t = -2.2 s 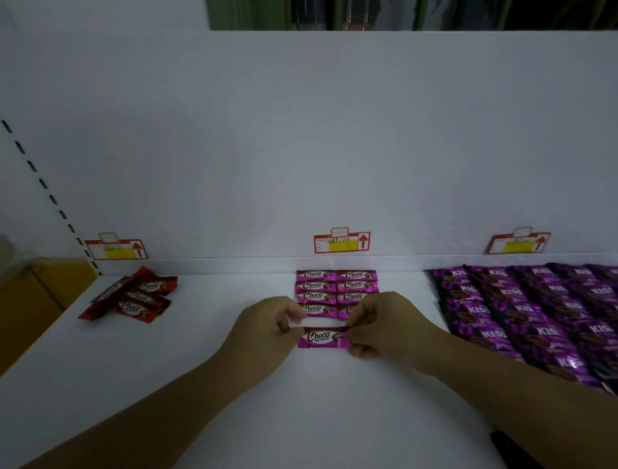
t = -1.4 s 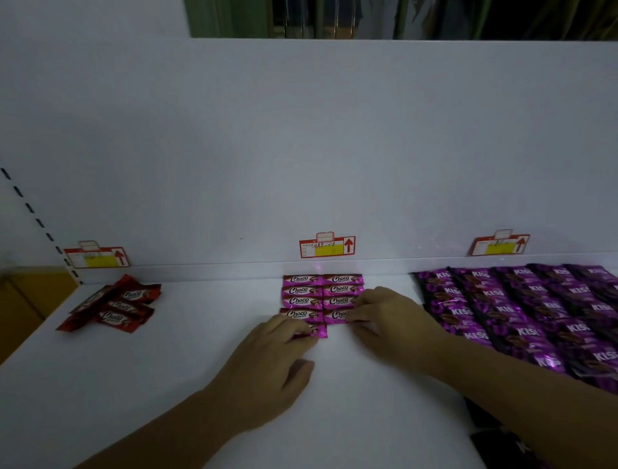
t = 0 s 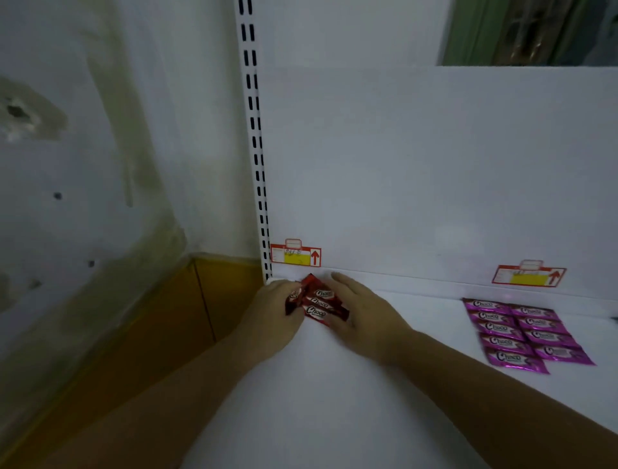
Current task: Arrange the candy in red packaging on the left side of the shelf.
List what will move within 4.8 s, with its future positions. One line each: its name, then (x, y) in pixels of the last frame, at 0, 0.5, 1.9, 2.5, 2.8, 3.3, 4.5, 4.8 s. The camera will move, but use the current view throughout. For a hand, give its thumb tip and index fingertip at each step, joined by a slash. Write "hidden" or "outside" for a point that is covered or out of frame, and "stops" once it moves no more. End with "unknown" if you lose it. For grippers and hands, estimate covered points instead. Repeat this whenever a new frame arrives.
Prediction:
red Choco candy packet: hidden hidden (322, 307) (316, 303) (308, 298) (305, 294) (295, 283) (295, 282)
red Choco candy packet: hidden hidden (383, 308) (371, 299) (370, 308) (356, 297) (338, 291) (330, 283)
red Choco candy packet: (318, 313) (345, 350) (396, 400) stops
left hand: (303, 303)/(308, 293) (328, 327)/(345, 310) (306, 301)/(312, 294) (298, 300)/(307, 285) (297, 300)/(301, 279) (293, 299)/(294, 276) (317, 306)/(306, 275) (316, 305)/(307, 274)
right hand: (321, 314)/(322, 276) (349, 353)/(337, 325) (386, 311)/(381, 303) (381, 301)/(372, 286) (375, 318)/(380, 297) (361, 289)/(363, 289) (337, 294)/(336, 297) (333, 282)/(336, 288)

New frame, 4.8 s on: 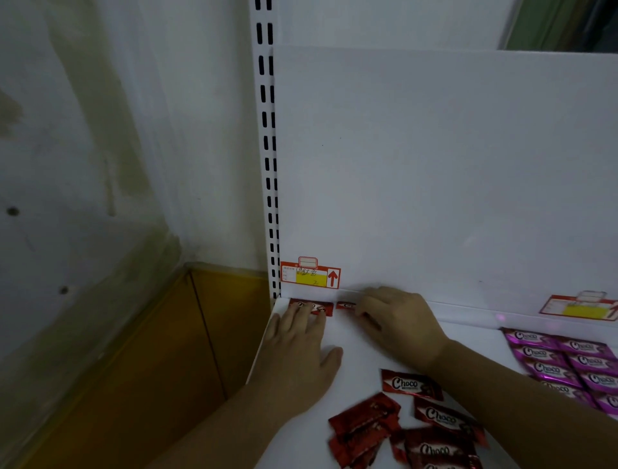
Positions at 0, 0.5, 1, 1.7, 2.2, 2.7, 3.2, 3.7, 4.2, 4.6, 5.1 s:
red Choco candy packet: (411, 385) (411, 385) (411, 385) (367, 354) (315, 346) (312, 325) (307, 323) (305, 322) stops
red Choco candy packet: (448, 422) (448, 422) (448, 422) (435, 370) (378, 350) (363, 333) (349, 327) (344, 325) stops
red Choco candy packet: (440, 449) (440, 449) (440, 449) (440, 449) (440, 449) (440, 449) (440, 449) (440, 449) (440, 449) (440, 449) (459, 454)
left hand: (338, 338)/(324, 297) (338, 336)/(325, 297) (403, 374)/(402, 346) (363, 347)/(370, 344) (320, 354)/(327, 328) (335, 347)/(330, 311) (329, 354)/(326, 312) (326, 351)/(324, 310) (414, 422)/(408, 391) (456, 446)/(464, 427) (459, 455)/(465, 439)
right hand: (357, 310)/(358, 315) (358, 325)/(349, 326) (445, 398)/(439, 375) (443, 374)/(450, 371) (369, 354)/(368, 342) (357, 337)/(362, 336) (347, 328)/(351, 332) (341, 327)/(341, 332) (438, 430)/(422, 396) outside/(477, 457) outside/(466, 445)

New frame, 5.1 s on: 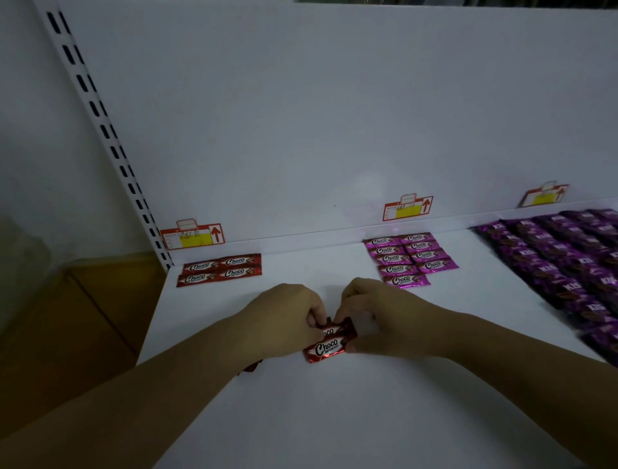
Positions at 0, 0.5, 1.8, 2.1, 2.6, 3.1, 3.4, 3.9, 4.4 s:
red Choco candy packet: (329, 332) (334, 330) (200, 298) (197, 291) (192, 293) stops
red Choco candy packet: (330, 346) (336, 345) (254, 289) (245, 286) (237, 286) stops
red Choco candy packet: (293, 326) (293, 326) (293, 326) (293, 326) (293, 326) (293, 326) (293, 326) (347, 326) (310, 307)
red Choco candy packet: hidden hidden hidden hidden hidden hidden (232, 329) (283, 365) (253, 320)
left hand: (325, 330)/(331, 319) (334, 335)/(339, 321) (209, 294)/(215, 275) (213, 299)/(213, 272) (213, 301)/(211, 270) (208, 298)/(208, 271) (250, 329)/(249, 315) (308, 371)/(317, 344) (250, 309)/(261, 316)
right hand: (342, 348)/(329, 322) (347, 337)/(348, 331) (264, 284)/(256, 284) (254, 277)/(246, 277) (237, 292)/(238, 293) (235, 286)/(232, 284) (279, 311)/(274, 298) (351, 329)/(350, 324) (321, 302)/(309, 302)

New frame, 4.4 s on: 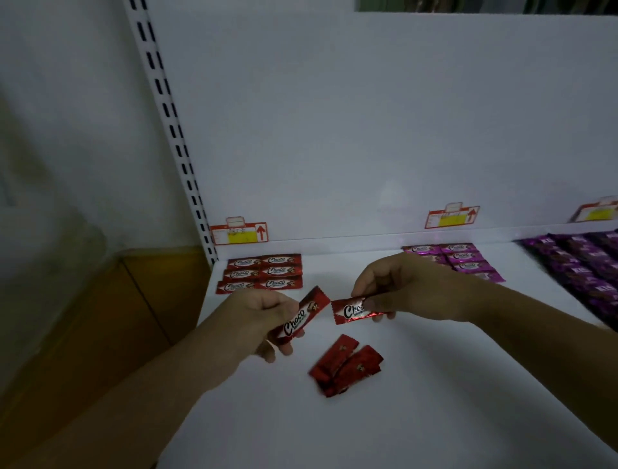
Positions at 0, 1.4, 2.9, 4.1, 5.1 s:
red Choco candy packet: (359, 308) (278, 296) stops
red Choco candy packet: (299, 317) (232, 303) stops
red Choco candy packet: (334, 359) (334, 359) (327, 347) (243, 328) (231, 316)
red Choco candy packet: (354, 368) (354, 368) (351, 368) (300, 326) (287, 323)
left hand: (296, 307)/(307, 314) (264, 317)/(256, 280) (329, 352)/(336, 347) (246, 333)/(245, 314) (239, 349)/(246, 303)
right hand: (365, 304)/(354, 303) (281, 301)/(284, 302) (364, 387)/(352, 360) (313, 311)/(311, 315) (283, 334)/(290, 317)

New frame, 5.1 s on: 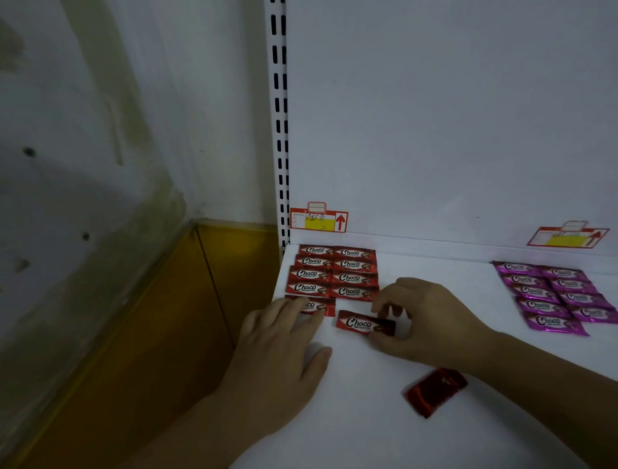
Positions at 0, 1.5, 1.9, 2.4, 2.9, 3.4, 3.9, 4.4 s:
red Choco candy packet: (366, 324) (351, 307) stops
red Choco candy packet: (436, 391) (432, 383) (371, 356) (306, 330) (305, 327) (307, 323) stops
left hand: (329, 346)/(329, 296) (426, 372)/(429, 390) (347, 333)/(362, 339) (289, 314)/(296, 304) (315, 350)/(326, 314) (317, 346)/(327, 309) (315, 350)/(324, 307) (292, 297)/(299, 273)
right hand: (369, 338)/(373, 320) (443, 370)/(437, 375) (395, 354)/(385, 352) (324, 331)/(319, 325) (354, 322)/(352, 313) (365, 325)/(358, 317) (363, 330)/(352, 317) (366, 295)/(361, 277)

